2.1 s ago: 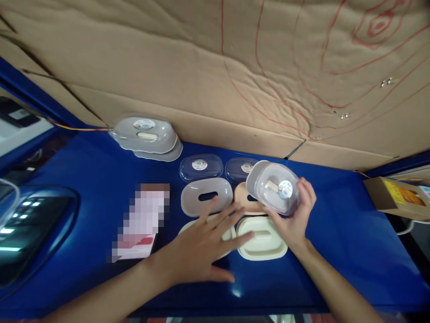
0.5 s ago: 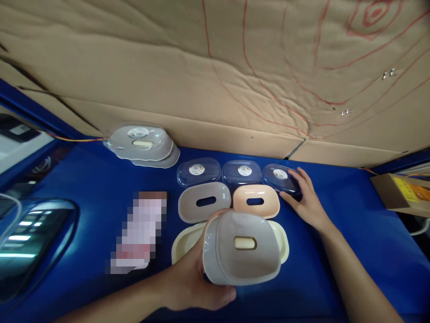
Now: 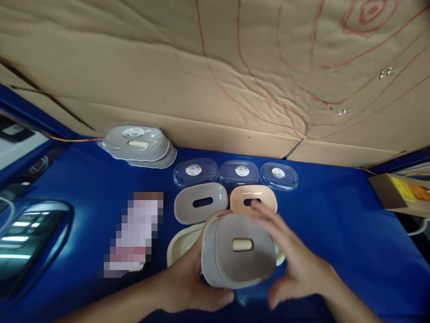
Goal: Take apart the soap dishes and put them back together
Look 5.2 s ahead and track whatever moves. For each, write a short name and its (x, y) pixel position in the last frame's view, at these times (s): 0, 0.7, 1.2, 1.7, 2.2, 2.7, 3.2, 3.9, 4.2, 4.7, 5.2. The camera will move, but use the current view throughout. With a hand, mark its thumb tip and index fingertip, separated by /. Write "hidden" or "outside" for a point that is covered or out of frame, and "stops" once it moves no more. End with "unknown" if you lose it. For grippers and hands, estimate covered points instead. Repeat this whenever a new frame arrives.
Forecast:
grey slotted soap tray: (241, 249) (246, 244) (313, 204) (298, 204) stops
cream soap dish base: (241, 244) (225, 266) (241, 263) (241, 265) (239, 267) (316, 251) stops
cream soap dish base: (184, 245) (184, 245) (184, 245) (184, 245) (184, 245) (184, 245) (184, 245) (184, 245) (184, 245) (184, 245) (189, 253)
left hand: (230, 306)/(227, 211) (232, 302)/(228, 209) outside/(232, 223) outside/(231, 224) outside/(236, 226) (234, 298)/(248, 269) (238, 296)/(249, 281) (205, 232)/(215, 235) (190, 227)/(189, 256) (215, 219)/(210, 184) (194, 264)/(181, 232)
right hand: (263, 283)/(256, 213) (264, 294)/(251, 224) (315, 224)/(318, 195) (298, 219)/(304, 185) (253, 310)/(239, 249) (318, 270)/(317, 235) (314, 273)/(310, 242) (268, 274)/(253, 265) (225, 297)/(243, 299) (238, 277)/(228, 285) (227, 274)/(218, 265)

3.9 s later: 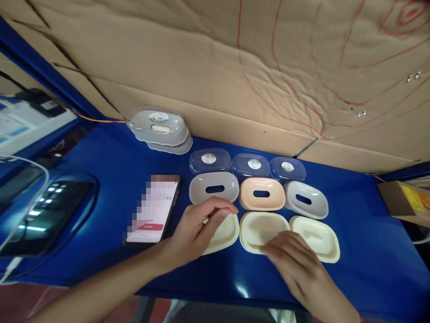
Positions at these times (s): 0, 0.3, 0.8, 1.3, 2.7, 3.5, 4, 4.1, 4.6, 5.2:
clear soap dish lid with sticker: (210, 161) (210, 161) (210, 161) (210, 161) (210, 161) (210, 161) (210, 161) (210, 161) (206, 171) (214, 177)
grey slotted soap tray: (214, 188) (214, 188) (214, 188) (214, 188) (207, 240) (211, 235) (208, 239) (211, 239) (213, 242) (214, 240)
cream soap dish base: (220, 233) (220, 233) (220, 233) (211, 227) (194, 281) (205, 238) (202, 241) (204, 242) (207, 246) (209, 244)
left hand: (225, 210)/(232, 215) (214, 202)/(210, 229) (228, 204)/(225, 172) (208, 240)/(198, 211) (181, 230)/(209, 223) (187, 221)/(213, 220) (184, 224)/(209, 219) (185, 225)/(209, 219) (188, 226)/(210, 221) (189, 225)/(210, 220)
right hand: (275, 257)/(262, 248) (236, 271)/(251, 276) (248, 257)/(238, 262) (237, 253)/(229, 245) (229, 260)/(215, 253) (229, 258)/(215, 248) (220, 239)/(209, 224) (221, 200)/(208, 189) (211, 192)/(205, 167) (216, 199)/(218, 184)

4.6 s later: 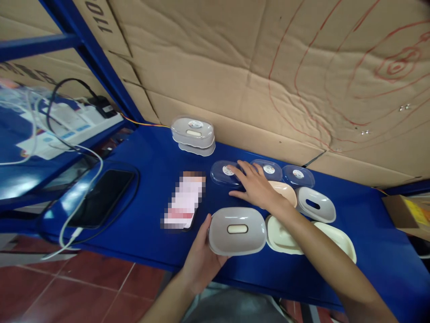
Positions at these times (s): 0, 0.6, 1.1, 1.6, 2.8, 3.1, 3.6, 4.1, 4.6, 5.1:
clear soap dish lid with sticker: (227, 172) (234, 178) (239, 205) (240, 232) (244, 229) (243, 231) (225, 175) (231, 169) stops
grey slotted soap tray: (237, 231) (237, 230) (238, 232) (238, 236) (242, 232) (242, 234) (225, 179) (231, 172) stops
cream soap dish base: (237, 229) (237, 228) (238, 230) (236, 232) (241, 229) (241, 232) (225, 178) (232, 171) stops
cream soap dish base: (286, 237) (286, 237) (286, 237) (286, 237) (286, 237) (286, 237) (286, 237) (286, 237) (283, 224) (268, 241)
left hand: (215, 215)/(234, 213) (216, 215)/(233, 213) (215, 216)/(233, 214) (218, 214)/(240, 217) (199, 234)/(199, 209) (238, 237)/(224, 211) (224, 181)/(212, 164) (236, 177)/(223, 156) (253, 212)/(256, 210) (259, 210)/(272, 225)
right hand: (232, 190)/(229, 168) (237, 196)/(239, 184) (252, 225)/(242, 196) (254, 256)/(241, 225) (253, 255)/(250, 224) (251, 254)/(247, 227) (265, 234)/(260, 214) (263, 234)/(269, 240) (263, 235)/(262, 235) (279, 209)/(274, 198)

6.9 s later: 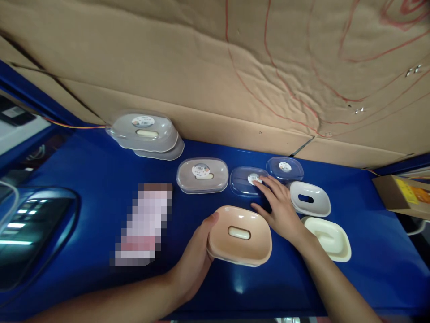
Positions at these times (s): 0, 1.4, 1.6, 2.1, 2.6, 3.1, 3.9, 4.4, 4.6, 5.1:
grey slotted soap tray: (310, 199) (310, 199) (310, 199) (310, 199) (310, 199) (310, 199) (310, 199) (305, 196) (305, 198) (243, 239)
cream soap dish base: (328, 239) (328, 239) (328, 239) (328, 239) (328, 239) (273, 228) (264, 232) (244, 246) (243, 247) (222, 222)
clear soap dish lid with sticker: (249, 181) (239, 211) (249, 196) (249, 179) stops
peach slotted soap tray: (240, 234) (238, 217) (247, 200) (248, 182) stops
cream soap dish base: (239, 233) (240, 213) (249, 198) (248, 181) stops
left hand: (220, 210)/(236, 211) (213, 199)/(235, 200) (210, 197)/(222, 194) (223, 212)/(226, 214) (233, 227)/(236, 235) (234, 227)/(237, 233) (232, 217)/(251, 220) (228, 212)/(253, 227) (228, 214)/(253, 228) (226, 210)/(252, 224)
right hand: (255, 202)/(253, 184) (250, 232)/(248, 202) (254, 217)/(255, 189) (266, 200)/(265, 175) (281, 239)/(272, 225) (275, 243)/(256, 225) (259, 257)/(250, 241) (288, 207)/(290, 198) (292, 207)/(296, 198) (235, 278)/(232, 252)

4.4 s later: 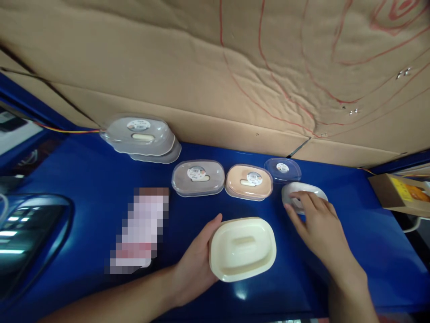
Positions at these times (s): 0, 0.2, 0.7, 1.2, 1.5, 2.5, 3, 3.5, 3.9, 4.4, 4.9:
clear soap dish lid with sticker: (283, 170) (283, 170) (283, 170) (283, 170) (281, 170) (243, 262) (240, 258) (236, 258) (235, 262) stops
grey slotted soap tray: (302, 196) (302, 198) (240, 240) (237, 234) (240, 240) (231, 257) (228, 254) (228, 253) (227, 256) stops
cream soap dish base: (243, 249) (242, 250) (218, 223) (236, 229) (238, 235) (232, 250) (230, 245) hidden hidden hidden hidden
left hand: (225, 215)/(251, 229) (226, 217)/(251, 230) (224, 213)/(251, 226) (223, 213)/(246, 224) (224, 213)/(246, 222) (236, 216)/(249, 245) (234, 216)/(243, 240) (233, 218)/(243, 239) (235, 221)/(243, 243) (235, 225)/(241, 248) (236, 223)/(245, 249)
right hand: (286, 208)/(287, 199) (290, 207)/(294, 199) (233, 283)/(230, 256) (238, 276)/(228, 248) (283, 193)/(284, 174) (235, 313)/(234, 248) (235, 309)/(232, 239) (234, 302)/(228, 247) (235, 305)/(227, 256) (239, 312)/(228, 259) (241, 313)/(225, 261)

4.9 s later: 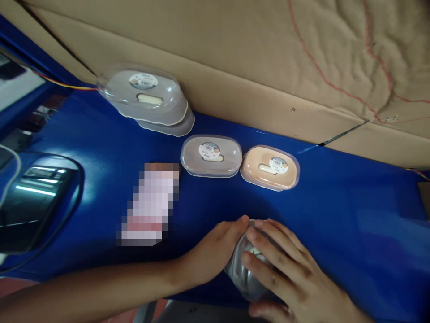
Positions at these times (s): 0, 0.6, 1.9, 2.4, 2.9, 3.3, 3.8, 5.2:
clear soap dish lid with sticker: (254, 265) (255, 261) (259, 255) (258, 228) (261, 224) (313, 201) (325, 175) (332, 178)
grey slotted soap tray: (247, 260) (248, 258) (253, 253) (256, 236) (258, 232) (309, 205) (323, 179) (330, 182)
cream soap dish base: hidden hidden (258, 244) (254, 230) (257, 226) (305, 200) (320, 176) (328, 180)
clear soap dish lid with sticker: (212, 154) (212, 154) (212, 154) (212, 154) (212, 154) (212, 154) (212, 154) (256, 203)
grey slotted soap tray: (212, 158) (212, 158) (212, 158) (212, 158) (212, 158) (212, 158) (212, 158) (255, 208)
cream soap dish base: (214, 158) (214, 158) (214, 158) (214, 158) (214, 158) (214, 158) (214, 158) (254, 205)
left hand: (254, 216)/(262, 246) (254, 215)/(261, 249) (250, 208)/(270, 227) (231, 190)/(260, 211) (233, 191)/(262, 209) (239, 205)/(268, 208) (262, 244)/(272, 243) (242, 227)/(260, 209)
right hand: (251, 311)/(241, 260) (244, 303)/(237, 264) outside/(256, 257) (309, 271)/(287, 202) (307, 239)/(283, 196) (359, 204)/(335, 180) (353, 179)/(342, 171) (259, 228)/(273, 195)

